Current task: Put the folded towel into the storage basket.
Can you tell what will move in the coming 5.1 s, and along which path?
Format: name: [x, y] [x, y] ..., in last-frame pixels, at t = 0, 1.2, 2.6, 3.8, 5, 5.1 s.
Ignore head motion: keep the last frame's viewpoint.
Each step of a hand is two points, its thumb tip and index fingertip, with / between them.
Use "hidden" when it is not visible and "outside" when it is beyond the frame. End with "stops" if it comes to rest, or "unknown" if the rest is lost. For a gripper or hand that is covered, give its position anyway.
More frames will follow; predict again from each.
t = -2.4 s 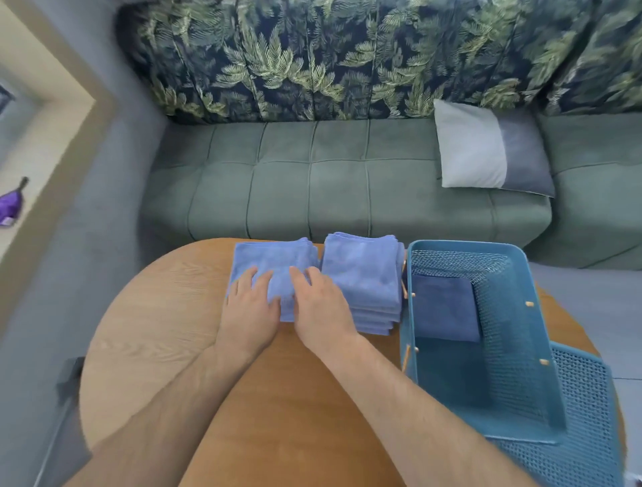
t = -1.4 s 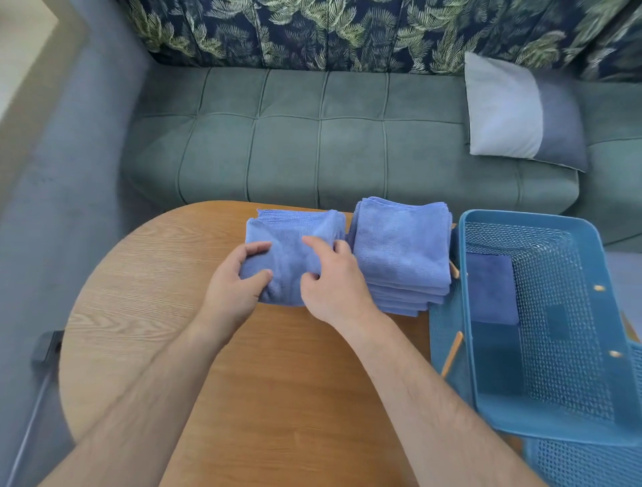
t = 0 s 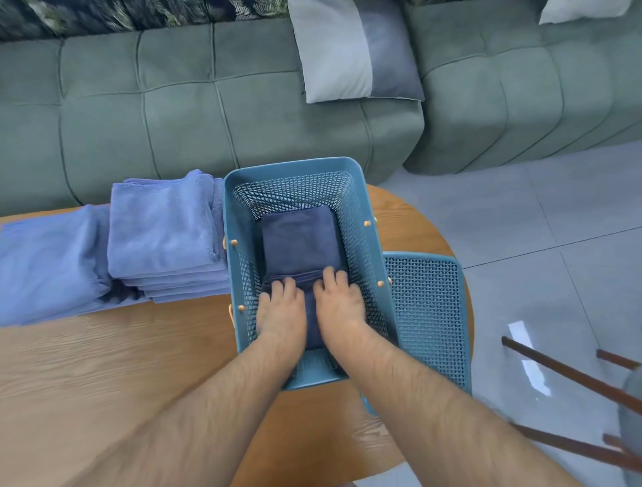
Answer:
folded blue towel: [164, 225] [164, 225] [299, 232] stops
folded blue towel: [48, 265] [48, 265] [48, 265] [48, 265] [8, 313] outside
left hand: [292, 311]/[294, 285] [154, 238]/[125, 217] [288, 251]/[288, 238] [188, 235]/[180, 209] [2, 321]/outside outside
right hand: [326, 297]/[324, 276] [174, 240]/[193, 217] [316, 254]/[315, 227] [226, 270]/[210, 215] [52, 296]/[52, 262] [62, 289]/[48, 261]

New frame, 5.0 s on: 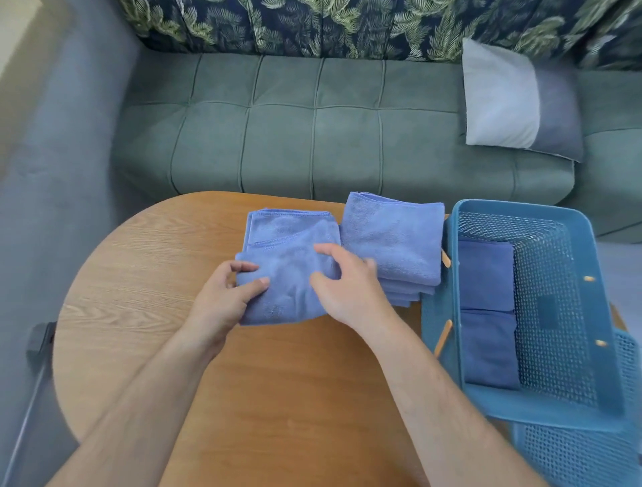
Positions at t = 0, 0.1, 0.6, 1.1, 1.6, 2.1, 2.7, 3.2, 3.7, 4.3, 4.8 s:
folded blue towel: [287, 278] [296, 274] [551, 340] [497, 343] stops
folded blue towel: [393, 239] [393, 239] [393, 239] [393, 239] [393, 239] [393, 239] [393, 239] [406, 214] [468, 176] [510, 272] [486, 266]
left hand: [269, 282]/[258, 270] [279, 275]/[264, 258] [533, 340]/[520, 291] [459, 348]/[453, 335] [469, 340]/[467, 310] [446, 260]/[434, 236] [377, 250]/[362, 221] [380, 248]/[407, 208] [458, 214]/[496, 156] [484, 289]/[491, 269] [467, 278]/[465, 262]
right hand: [320, 273]/[316, 244] [335, 270]/[326, 244] [582, 357]/[549, 302] [509, 344]/[504, 331] [495, 352]/[498, 324] [466, 272]/[468, 233] [401, 263]/[411, 227] [401, 246]/[404, 212] [471, 218]/[493, 175] [528, 300]/[529, 261] [506, 282]/[492, 263]

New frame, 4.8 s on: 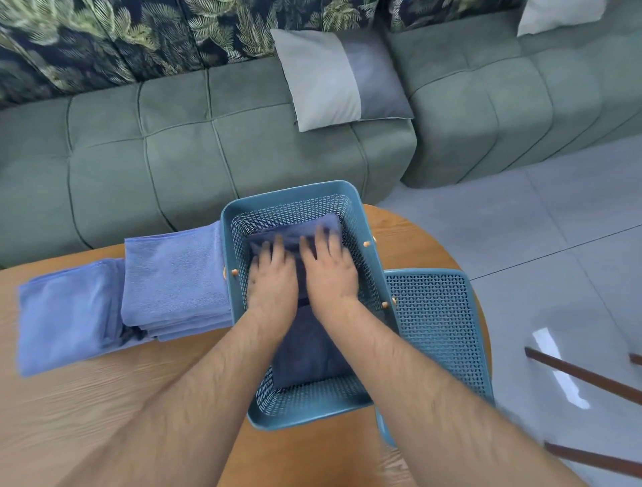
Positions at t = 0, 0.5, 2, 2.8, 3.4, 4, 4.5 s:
folded blue towel: [70, 314] [70, 314] [11, 349] [310, 337] [314, 340] [303, 343] [303, 343]
left hand: [280, 275]/[281, 258] [223, 260]/[228, 224] [19, 368]/outside [288, 371]/[289, 335] [294, 349]/[288, 312] [171, 312]/[143, 285] [166, 295]/[144, 274]
right hand: [318, 266]/[311, 249] [279, 255]/[274, 225] [75, 356]/[54, 299] [340, 350]/[327, 315] [334, 339]/[331, 309] [191, 324]/[185, 295] [176, 297]/[193, 265]

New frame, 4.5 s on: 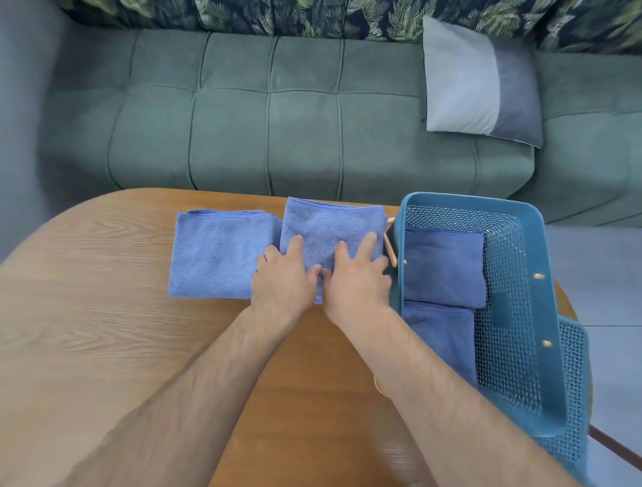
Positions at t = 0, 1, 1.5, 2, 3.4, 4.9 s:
folded blue towel: [332, 239] [441, 235] [452, 255] [436, 264] [451, 264] [451, 264]
folded blue towel: [221, 254] [221, 254] [221, 254] [221, 254] [221, 252] [473, 356]
left hand: [317, 263]/[296, 235] [433, 269]/[427, 219] [436, 285]/[427, 257] [417, 273]/[421, 239] [201, 274]/[184, 248] [416, 395]/[428, 342]
right hand: [325, 267]/[343, 241] [465, 286]/[469, 230] [473, 290]/[480, 248] [449, 295]/[446, 247] [242, 270]/[250, 246] [492, 368]/[487, 330]

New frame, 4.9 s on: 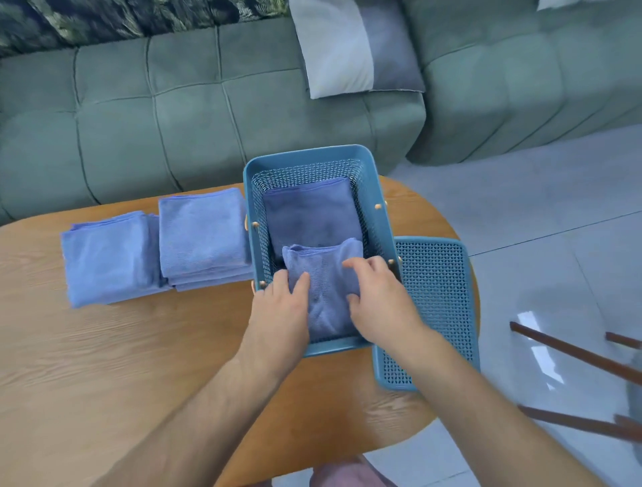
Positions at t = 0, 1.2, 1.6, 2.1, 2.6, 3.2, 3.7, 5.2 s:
folded blue towel: [204, 233] [204, 233] [204, 233] [204, 233] [191, 226] [219, 194] [312, 206] [313, 212]
left hand: [295, 336]/[299, 288] [287, 263]/[268, 226] [198, 257]/[182, 233] [187, 248]/[175, 231] [165, 260]/[169, 236] [209, 233]/[211, 197] [293, 227]/[290, 214] [148, 245]/[148, 232]
right hand: [351, 295]/[345, 264] [321, 282]/[317, 234] [208, 248]/[193, 208] [226, 254]/[224, 227] [206, 260]/[193, 220] [264, 230]/[245, 177] [330, 225]/[330, 195] [165, 257]/[153, 228]

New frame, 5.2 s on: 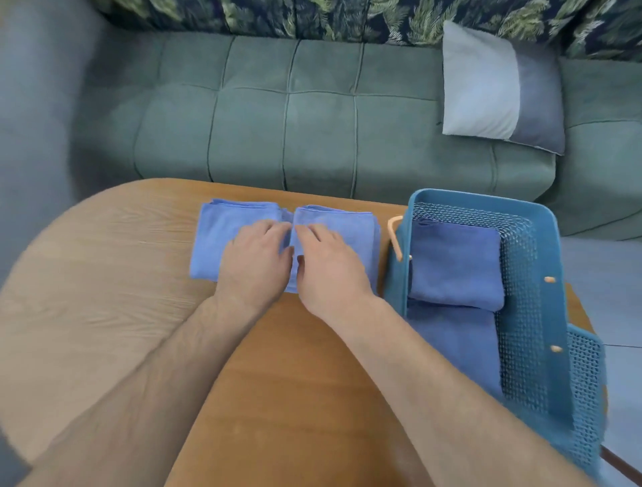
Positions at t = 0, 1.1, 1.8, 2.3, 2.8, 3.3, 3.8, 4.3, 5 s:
folded blue towel: [231, 238] [233, 251] [456, 306] [449, 347] [434, 351] [456, 357] stops
folded blue towel: [341, 241] [341, 241] [341, 241] [341, 241] [341, 241] [341, 241] [341, 241] [329, 244] [469, 241]
left hand: [287, 245]/[286, 231] [209, 277]/[214, 247] [445, 340]/[437, 297] [421, 370]/[425, 342] [413, 355]/[424, 317] [396, 310]/[396, 272] [310, 278]/[304, 252] [306, 262]/[305, 250] [442, 270]/[434, 227]
right hand: [302, 263]/[298, 231] [256, 270]/[256, 252] [481, 339]/[479, 292] [482, 378]/[470, 341] [442, 349]/[446, 307] [447, 313]/[441, 288] [339, 282]/[344, 259] [332, 277]/[339, 245] [478, 281]/[491, 229]

